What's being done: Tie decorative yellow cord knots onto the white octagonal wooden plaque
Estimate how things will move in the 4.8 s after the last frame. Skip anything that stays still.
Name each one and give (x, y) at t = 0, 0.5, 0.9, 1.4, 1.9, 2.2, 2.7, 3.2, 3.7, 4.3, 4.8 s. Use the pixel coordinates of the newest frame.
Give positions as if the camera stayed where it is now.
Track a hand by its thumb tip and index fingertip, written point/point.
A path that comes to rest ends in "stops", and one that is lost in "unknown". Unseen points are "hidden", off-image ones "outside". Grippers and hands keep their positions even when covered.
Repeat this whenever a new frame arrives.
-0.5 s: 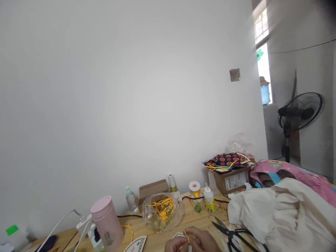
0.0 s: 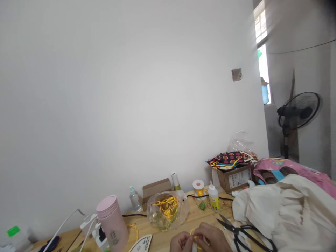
white octagonal wooden plaque: hidden (192, 247) outside outside outside outside outside outside outside outside outside
right hand: (195, 237)/(194, 240) (195, 235)/(194, 240) (196, 234)/(193, 240) (211, 213)/(214, 232) (195, 233)/(196, 243) (195, 232)/(196, 244) (198, 222)/(201, 236) (201, 219)/(197, 229) (201, 219)/(198, 228) (205, 212)/(201, 213) (196, 229)/(193, 237)

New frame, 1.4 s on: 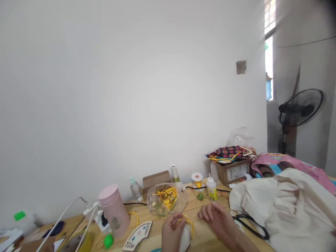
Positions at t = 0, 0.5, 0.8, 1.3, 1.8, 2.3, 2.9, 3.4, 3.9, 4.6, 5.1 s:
left hand: (186, 218)/(184, 216) (189, 220)/(187, 218) (190, 222)/(190, 222) (189, 222)/(189, 221) (191, 223)/(193, 223) (190, 222)/(191, 226) (188, 221)/(189, 225) (190, 222)/(193, 223) (190, 219)/(193, 225) (191, 220)/(193, 222) (190, 221)/(192, 224)
right hand: (209, 202)/(211, 219) (192, 220)/(193, 229) (192, 220)/(193, 230) (196, 211)/(198, 223) (198, 208)/(194, 217) (199, 208)/(196, 216) (203, 202)/(199, 202) (193, 217)/(191, 224) (193, 217)/(193, 225) stops

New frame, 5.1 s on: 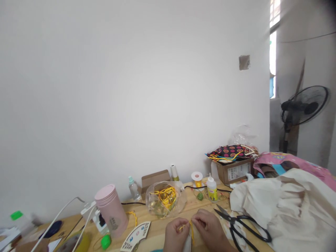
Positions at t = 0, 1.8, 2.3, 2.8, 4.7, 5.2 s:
white octagonal wooden plaque: (187, 242) hidden (196, 233) (187, 242) hidden (181, 244)
yellow cord: (191, 225) (190, 224) (194, 225) (196, 229) hidden (195, 224)

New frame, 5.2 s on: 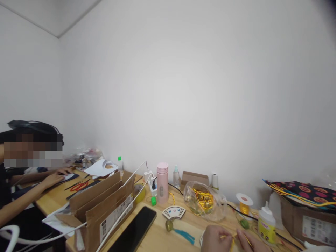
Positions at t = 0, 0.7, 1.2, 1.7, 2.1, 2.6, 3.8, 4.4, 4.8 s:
white octagonal wooden plaque: (214, 242) (216, 248) (216, 248) (216, 249) (218, 248) (225, 249) (218, 249) (218, 249) (221, 247)
left hand: (229, 236)/(231, 237) (232, 240)/(235, 241) (233, 236)/(235, 239) (233, 238)/(236, 243) (235, 235)/(238, 240) (238, 235)/(240, 238) (235, 240)/(237, 241) (234, 236)/(237, 236) (237, 235)/(241, 240)

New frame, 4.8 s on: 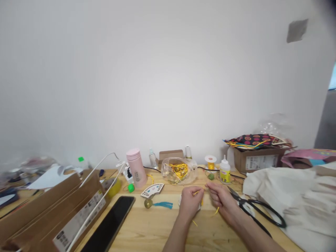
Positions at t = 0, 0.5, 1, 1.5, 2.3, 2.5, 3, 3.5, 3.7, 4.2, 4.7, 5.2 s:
left hand: (203, 189)/(206, 191) (202, 188)/(202, 188) (202, 188)/(202, 188) (201, 189)/(202, 188) (201, 188)/(202, 189) (202, 189)/(203, 189) (200, 188)/(202, 193) (197, 188)/(200, 194) (197, 188)/(200, 192) (198, 189)/(198, 187) (198, 188)/(196, 187) (199, 188)/(197, 184)
right hand: (207, 182)/(207, 186) (209, 182)/(206, 185) (209, 183)/(206, 185) (205, 184)/(203, 185) (204, 186)/(204, 188) (202, 187)/(199, 186) (200, 193)/(196, 187) (200, 190)/(196, 189) (201, 190)/(197, 190) (202, 191)/(198, 191) (202, 190)/(198, 190) (200, 188)/(197, 189)

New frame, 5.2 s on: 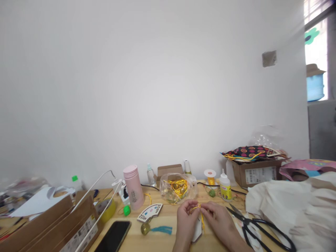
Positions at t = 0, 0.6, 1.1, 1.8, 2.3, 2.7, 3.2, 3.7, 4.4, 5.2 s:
left hand: (201, 208)/(198, 203) (203, 211)/(200, 204) (198, 210)/(198, 204) (197, 208)/(196, 203) (198, 208)/(197, 205) (198, 211)/(198, 208) (201, 212)/(202, 210) (200, 213)/(199, 211) (200, 211)/(201, 208) (201, 209)/(203, 208)
right hand: (202, 208)/(198, 209) (205, 209)/(202, 210) (203, 213)/(204, 216) (202, 212)/(200, 212) (203, 210)/(199, 211) (202, 212)/(202, 219) (203, 214)/(200, 215) unknown

